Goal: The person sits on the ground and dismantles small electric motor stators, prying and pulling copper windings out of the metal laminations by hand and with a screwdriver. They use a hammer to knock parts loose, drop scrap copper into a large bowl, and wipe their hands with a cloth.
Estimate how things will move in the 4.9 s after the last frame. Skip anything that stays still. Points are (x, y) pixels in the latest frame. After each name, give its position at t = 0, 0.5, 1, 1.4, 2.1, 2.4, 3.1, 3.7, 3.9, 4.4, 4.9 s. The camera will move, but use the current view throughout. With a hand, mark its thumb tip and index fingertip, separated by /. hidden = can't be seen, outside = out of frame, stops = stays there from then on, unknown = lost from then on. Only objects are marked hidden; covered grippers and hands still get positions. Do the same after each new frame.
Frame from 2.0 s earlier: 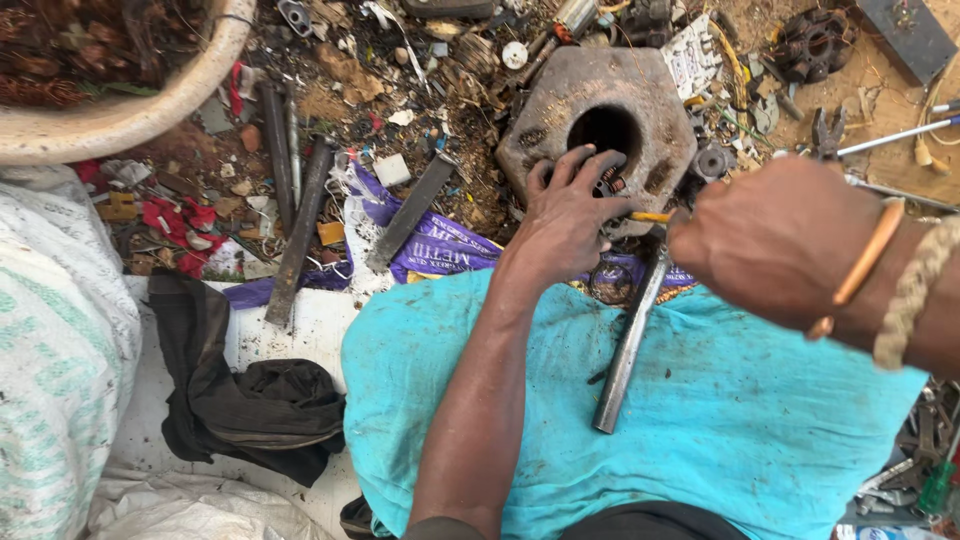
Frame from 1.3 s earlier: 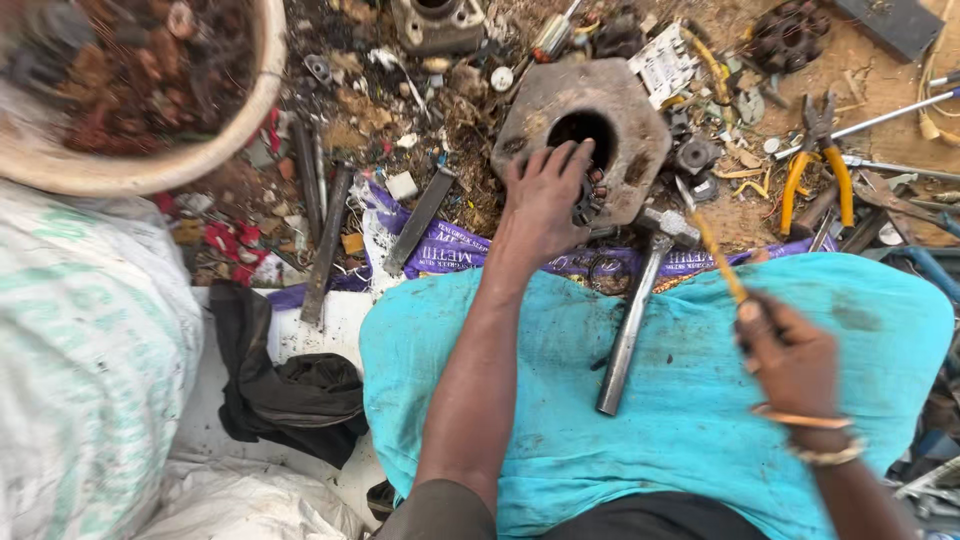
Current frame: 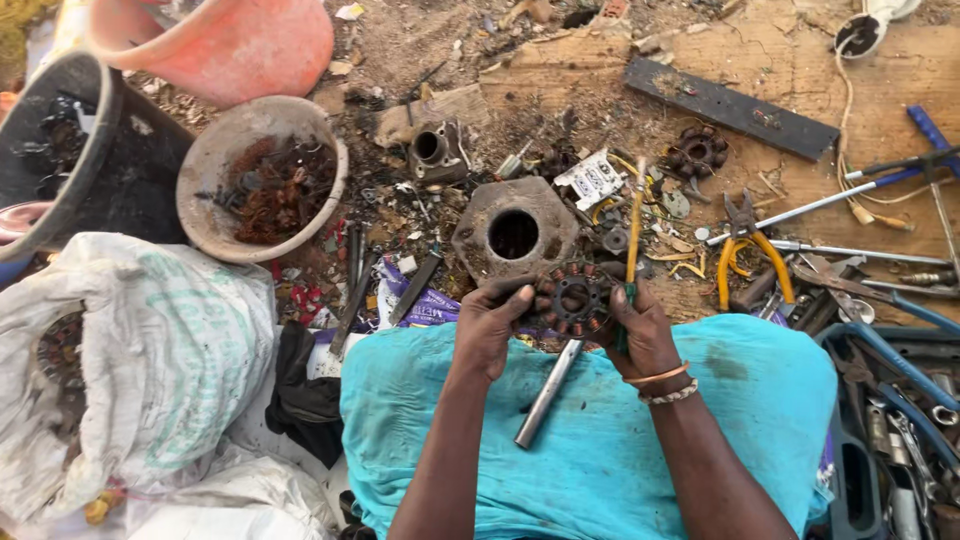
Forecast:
round stator with copper windings: (574, 300) (570, 327) (583, 329) (567, 332) (571, 331) (592, 321) (607, 347) (547, 304) (543, 306) (538, 301) (534, 298)
screwdriver with yellow shaft and green handle: (633, 255) (627, 272) (622, 275) (611, 278) (632, 272) (644, 270) (618, 275) (708, 360) (676, 349) (668, 334) (643, 325)
left hand: (535, 286)/(540, 272) (520, 274)/(521, 257) (575, 327)/(577, 287) (550, 325)/(547, 312) (544, 328)/(551, 329) (569, 339)/(570, 329) (617, 400)/(603, 295) (575, 335)/(538, 256) (568, 333)/(536, 256) (564, 333)/(528, 257) (556, 332)/(525, 259)
right hand: (607, 269)/(589, 247) (608, 301)/(594, 271) (604, 320)/(593, 290) (588, 326)/(583, 297) (601, 302)/(597, 285) (610, 293)/(608, 274) (604, 338)/(592, 287) (695, 380)/(693, 343) (689, 376)/(680, 332) (690, 371)/(648, 318) (650, 345)/(619, 308)

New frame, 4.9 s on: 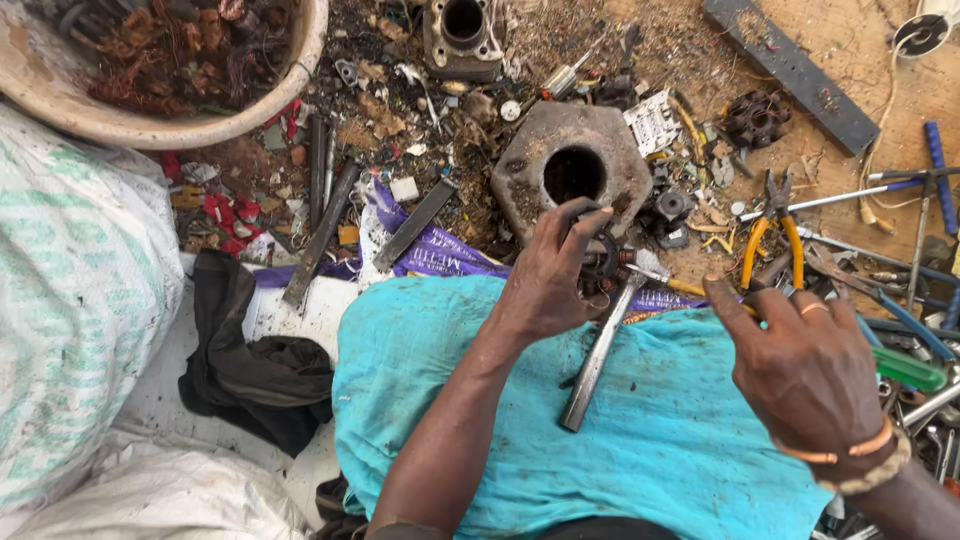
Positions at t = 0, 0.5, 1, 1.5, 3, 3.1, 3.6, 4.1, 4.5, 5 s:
round stator with copper windings: (597, 258) (597, 259) (590, 260) (593, 260) (584, 257) (584, 254) (586, 248) (582, 246) (581, 237) (575, 235)
screwdriver with yellow shaft and green handle: (742, 307) (744, 309) (729, 297) (684, 292) hidden hidden (709, 280) stops
left hand: (608, 298)/(607, 211) (603, 302)/(606, 212) (601, 302)/(598, 212) (595, 297)/(599, 216) (591, 296)/(587, 215) (584, 287)/(589, 216) (586, 289)/(587, 212) (598, 289)/(579, 201) (576, 271)/(582, 194) (575, 269)/(580, 194)
right hand: (747, 330)/(714, 285) (730, 329)/(718, 297) (723, 314)/(704, 286) (689, 301)/(680, 282) (674, 304)/(649, 280) (671, 299)/(647, 279) (730, 266)/(697, 241) (662, 268)/(627, 219) (691, 277)/(658, 241) (752, 246)/(729, 220)

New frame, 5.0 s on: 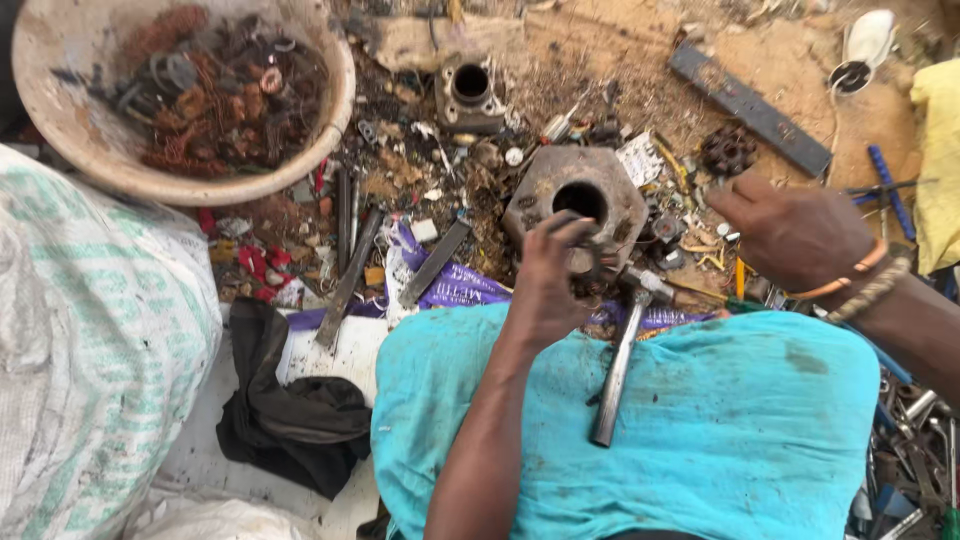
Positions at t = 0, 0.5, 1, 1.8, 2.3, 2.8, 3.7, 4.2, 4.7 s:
left hand: (589, 292)/(591, 222) (594, 289)/(580, 218) (597, 284)/(590, 220) (589, 298)/(586, 226) (605, 303)/(581, 222) (571, 281)/(588, 224) (603, 309)/(592, 238) (628, 303)/(588, 230) (620, 296)/(578, 230)
right hand: (746, 258)/(722, 237) (748, 219)/(713, 185) (672, 289)/(646, 267) (729, 319)/(704, 295) (662, 275)/(620, 244) (685, 306)/(638, 285) (729, 310)/(675, 283) (691, 228)/(674, 196) (685, 231)/(681, 216)

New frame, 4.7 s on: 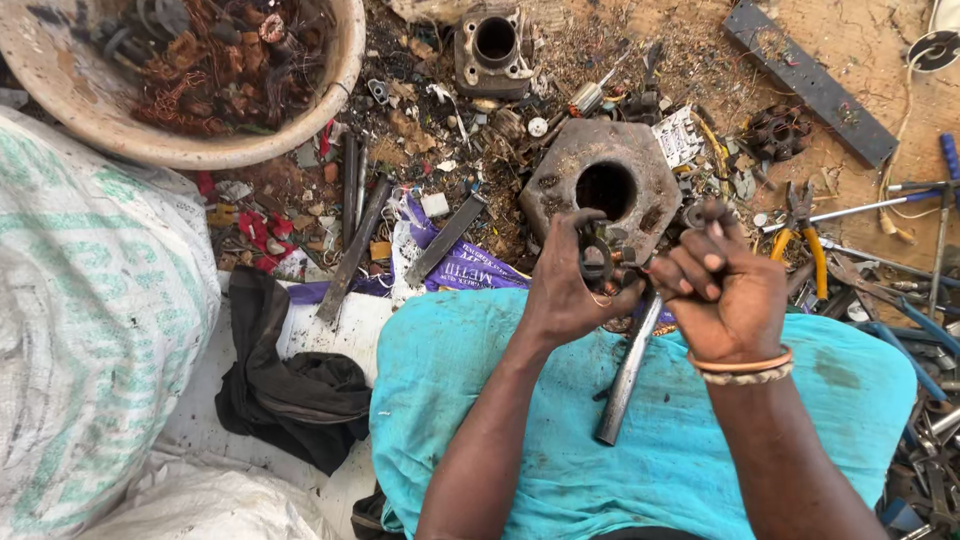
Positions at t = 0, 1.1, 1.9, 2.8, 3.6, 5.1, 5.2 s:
round stator with copper windings: (600, 260) (591, 247) (595, 257) (602, 263) (617, 271) (613, 289) (608, 295)
left hand: (638, 288)/(599, 215) (634, 277)/(582, 207) (626, 291)/(591, 213) (594, 273)/(584, 216) (621, 240)/(620, 221) (556, 167)/(564, 176) (556, 174)/(566, 179)
right hand: (718, 224)/(716, 207) (726, 176)/(706, 176) (648, 276)/(621, 226) (635, 294)/(617, 291) (599, 276)/(620, 217) (573, 310)/(624, 252) (574, 317)/(620, 256)

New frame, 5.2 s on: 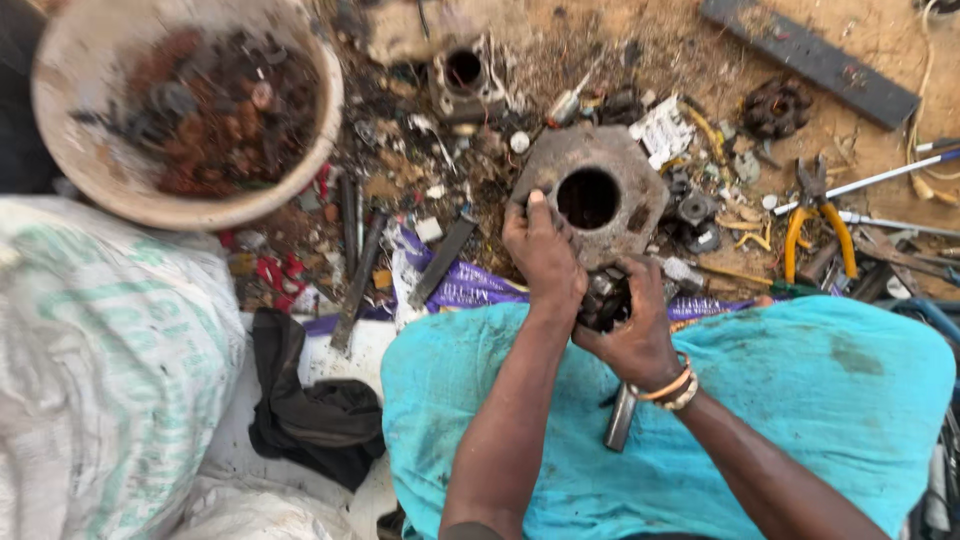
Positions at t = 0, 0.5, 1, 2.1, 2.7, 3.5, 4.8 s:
round stator with copper windings: (603, 299) (610, 343) (650, 245) (621, 237) (597, 209) (610, 240) (592, 212)
left hand: (537, 187)/(547, 191) (549, 180)/(560, 185) (660, 247)/(658, 195) (633, 243)/(623, 219) (592, 224)/(605, 204) (624, 260)/(613, 224) (574, 226)/(585, 207)
right hand: (572, 324)/(609, 260) (588, 375)/(597, 290) (617, 264)/(656, 200) (722, 188)/(700, 191) (670, 176)/(653, 182) (638, 234)/(619, 205) (695, 211)/(676, 194)

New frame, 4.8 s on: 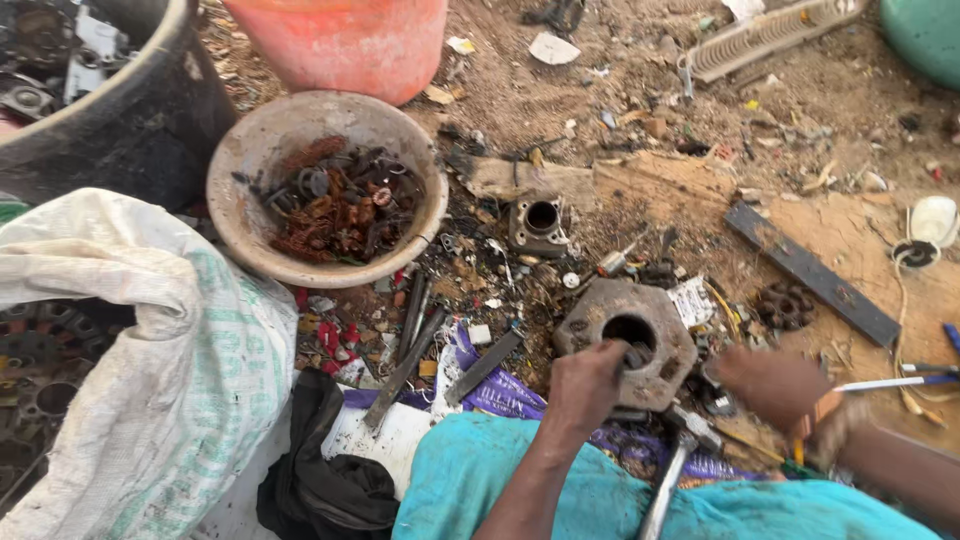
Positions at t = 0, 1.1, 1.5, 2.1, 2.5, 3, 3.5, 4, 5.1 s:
round stator with copper windings: (627, 357) (622, 348) (624, 355) (634, 355) (634, 370) (610, 345) (573, 324) (559, 324) (603, 400)
left hand: (609, 365)/(622, 351) (623, 362)/(618, 331) (643, 367)/(625, 337) (629, 368)/(624, 346) (641, 384)/(639, 359) (618, 356)/(611, 336) (584, 337)/(574, 328) (575, 318)/(564, 309) (614, 428)/(609, 396)
right hand: (715, 378)/(699, 359) (721, 331)/(683, 297) (715, 364)/(666, 331) (723, 334)/(659, 311) (745, 324)/(720, 311) (760, 284)/(708, 240) (875, 238)/(793, 266) (845, 303)/(698, 330) (770, 296)/(746, 260)

